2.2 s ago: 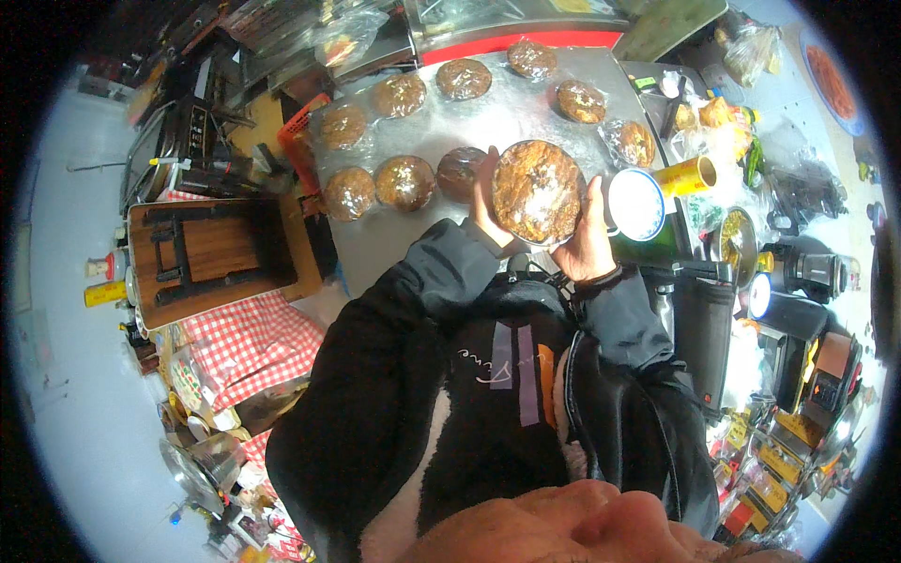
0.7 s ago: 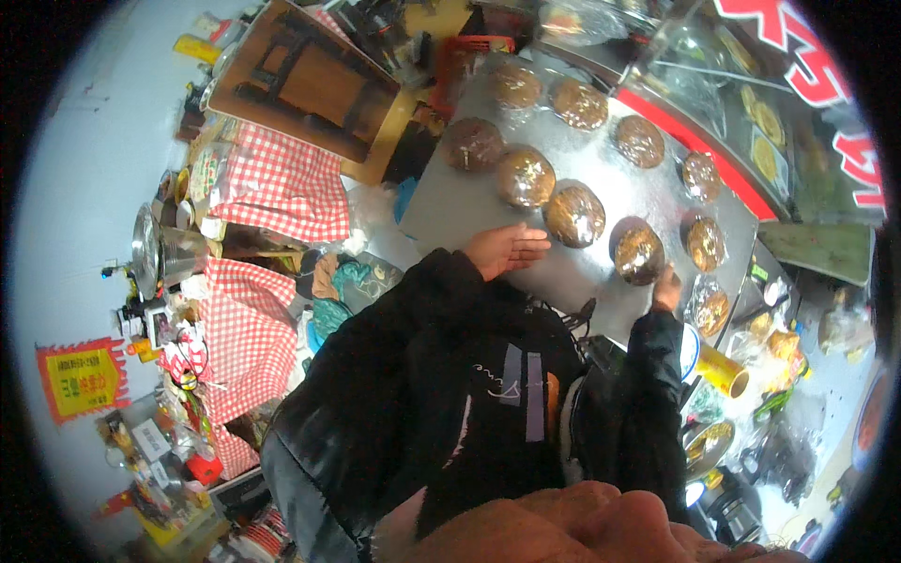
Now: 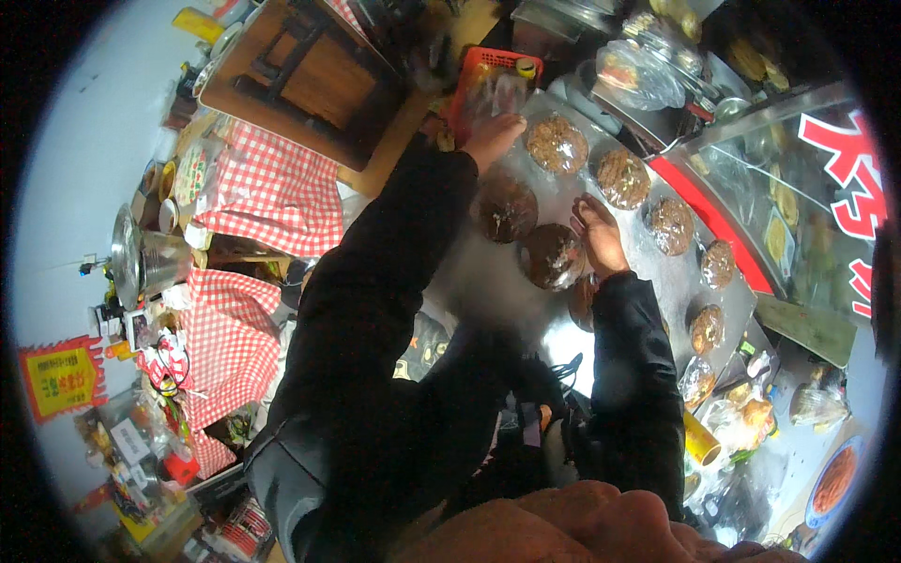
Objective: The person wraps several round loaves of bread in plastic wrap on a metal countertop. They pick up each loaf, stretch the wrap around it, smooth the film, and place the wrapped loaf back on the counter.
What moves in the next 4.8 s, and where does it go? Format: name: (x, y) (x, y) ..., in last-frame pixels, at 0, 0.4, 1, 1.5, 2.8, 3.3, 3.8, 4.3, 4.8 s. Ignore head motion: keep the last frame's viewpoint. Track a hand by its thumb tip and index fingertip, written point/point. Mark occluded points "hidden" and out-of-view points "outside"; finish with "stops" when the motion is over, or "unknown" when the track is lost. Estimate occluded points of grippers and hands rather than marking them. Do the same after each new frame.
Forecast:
round brown loaf in plastic wrap: (558, 144) (556, 143) (568, 200) (571, 373) (588, 367) stops
left hand: (525, 126)/(526, 124) (547, 107)/(548, 119) (536, 212)/(537, 171) (551, 370)/(559, 362) (573, 359)/(568, 353) (563, 356)/(560, 356) (581, 354)/(572, 353) (575, 349)/(570, 349) (575, 347)/(568, 349)
right hand: (585, 206)/(583, 196) (579, 171)/(570, 165) (624, 233)/(608, 215) (605, 381)/(598, 366) (610, 398)/(603, 383) (604, 397)/(598, 386) (604, 398)/(599, 391) (599, 396)/(596, 392) (597, 395)/(594, 386)

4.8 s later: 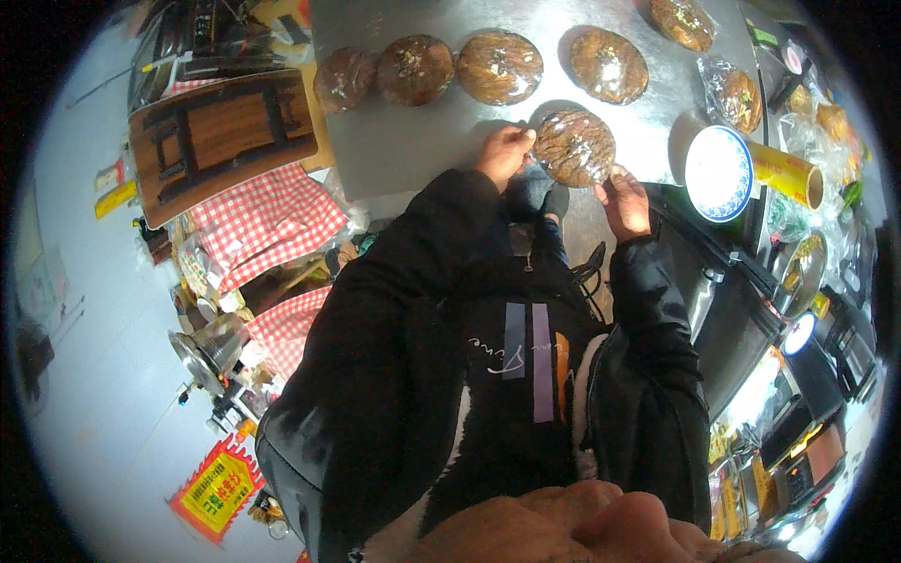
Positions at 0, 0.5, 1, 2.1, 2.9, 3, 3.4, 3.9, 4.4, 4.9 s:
left hand: (533, 133)/(532, 141) (536, 137)/(535, 144) (535, 140)/(534, 147) (539, 122)/(538, 128) (531, 121)/(527, 120) (522, 121)/(521, 114) (539, 116)/(548, 112) (528, 143)/(533, 145) (534, 157)/(539, 163) (535, 156)/(540, 160)
right hand: (617, 172)/(608, 164) (618, 167)/(612, 164) (622, 166)/(618, 166) (614, 177)/(610, 174) (618, 170)/(613, 166) (633, 172)/(632, 164) (634, 156)/(619, 141) (644, 159)/(629, 143) (640, 141)/(621, 126) (637, 142)/(616, 127)

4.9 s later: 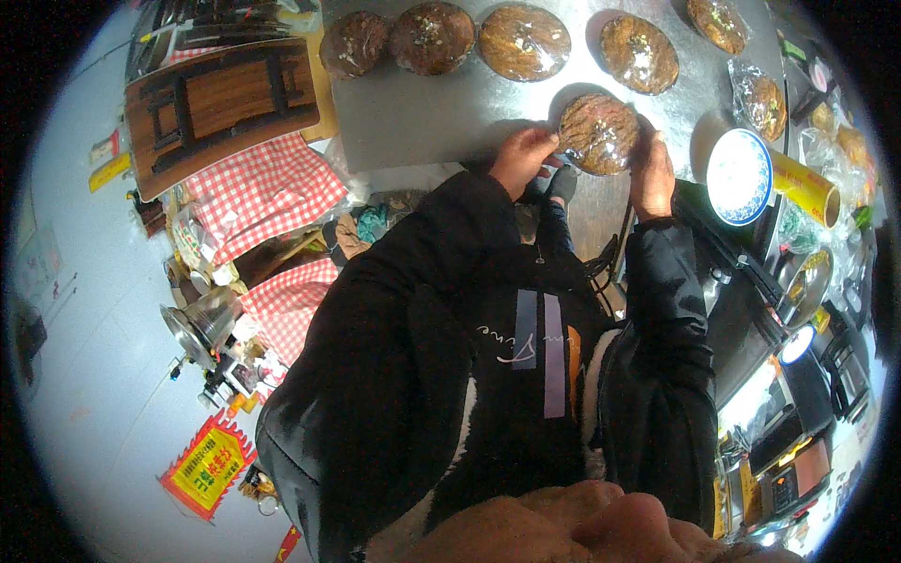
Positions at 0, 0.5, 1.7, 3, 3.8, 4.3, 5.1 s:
round brown loaf in plastic wrap: (598, 134) (597, 134) (654, 121) (646, 142) (654, 322) (633, 362) (521, 180)
left hand: (552, 138)/(556, 143) (555, 138)/(560, 143) (579, 106)/(594, 107) (285, 12)/outside (580, 414)/(205, 163) (389, 432)/(332, 264) (329, 130)/(501, 54)
right hand: (662, 134)/(639, 116) (656, 125)/(632, 108) (747, 152)/(682, 101) (847, 437)/(788, 131) (802, 469)/(759, 309) (770, 489)/(800, 314) (682, 523)/(732, 219)

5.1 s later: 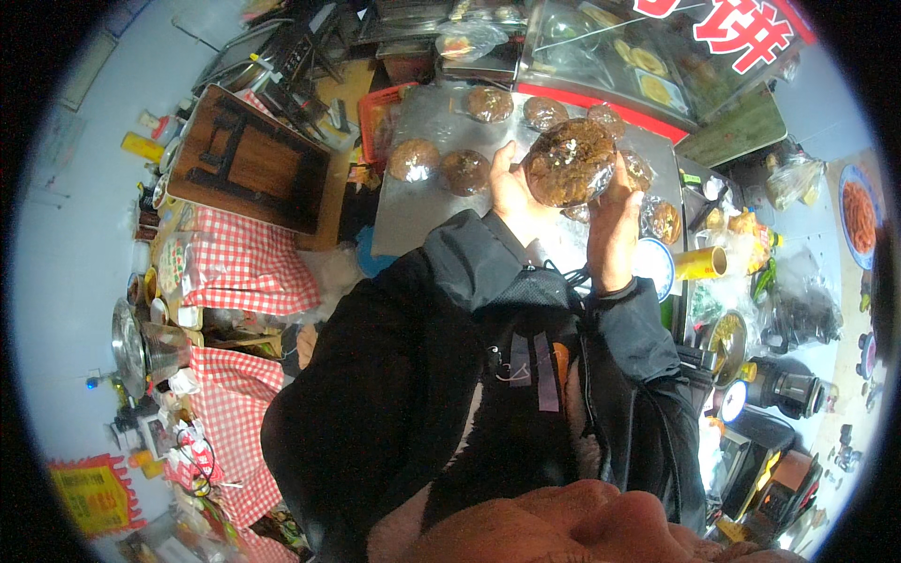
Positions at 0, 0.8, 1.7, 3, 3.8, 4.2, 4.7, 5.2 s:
round brown loaf in plastic wrap: (570, 163) (592, 171) (566, 193) (404, 215) (426, 205) stops
left hand: (510, 143)/(564, 140) (537, 133)/(587, 139) (516, 153)/(548, 157) (376, 208)/(395, 204) (397, 194)/(404, 192) (380, 188)/(382, 182) (489, 179)/(494, 174) (644, 201)/(636, 208)
right hand: (646, 194)/(615, 154) (634, 179)/(620, 154) (592, 201)/(584, 188) (536, 205)/(524, 208) (579, 205)/(571, 208) (600, 228)/(596, 232) (665, 230)/(668, 230) (685, 219)/(678, 226)

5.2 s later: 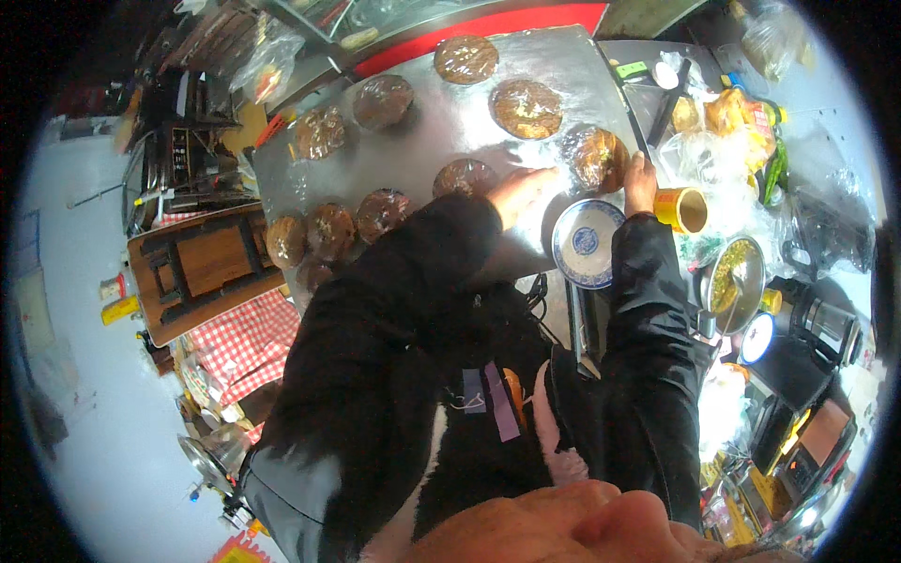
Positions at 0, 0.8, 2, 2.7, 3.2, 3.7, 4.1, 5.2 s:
round striped loaf in loose plastic wrap: (597, 159) (589, 154) (463, 256) stops
left hand: (549, 178)/(551, 177) (545, 133)/(560, 142) (422, 263)/(432, 264) (417, 275)/(421, 274) (451, 278)/(457, 278) (440, 272)/(444, 258) (436, 271)/(422, 249) (426, 271)/(426, 269)
right hand: (638, 153)/(633, 158) (638, 150)/(620, 143) (506, 256)/(498, 248) (460, 308)/(461, 302) (454, 302)/(462, 297) (481, 294)/(483, 293) (479, 271)/(489, 261) (499, 251)/(499, 252)

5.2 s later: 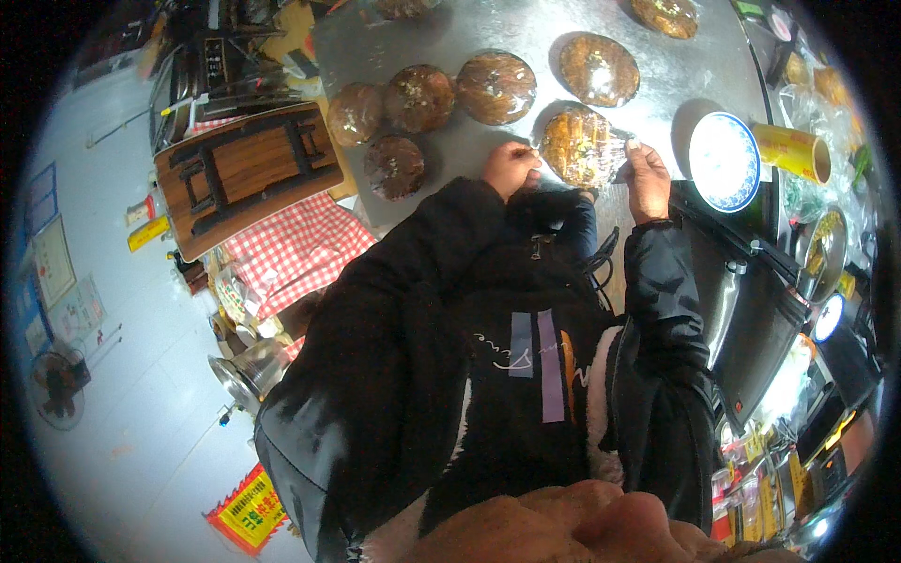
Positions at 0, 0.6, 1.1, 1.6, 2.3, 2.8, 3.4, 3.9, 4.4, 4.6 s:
left hand: (537, 156)/(535, 154) (527, 158)/(524, 153) (605, 172)/(619, 145) (604, 174)/(615, 139) (602, 172)/(614, 138) (602, 174)/(614, 137) (601, 183)/(614, 138) stops
right hand: (630, 145)/(627, 147) (636, 148)/(634, 148) (637, 150)/(634, 142) (640, 156)/(633, 151) (632, 174)/(628, 170) (615, 193)/(612, 189) (598, 201)/(601, 190) (633, 144)/(623, 142) (629, 132)/(623, 132) (632, 126)/(626, 128)

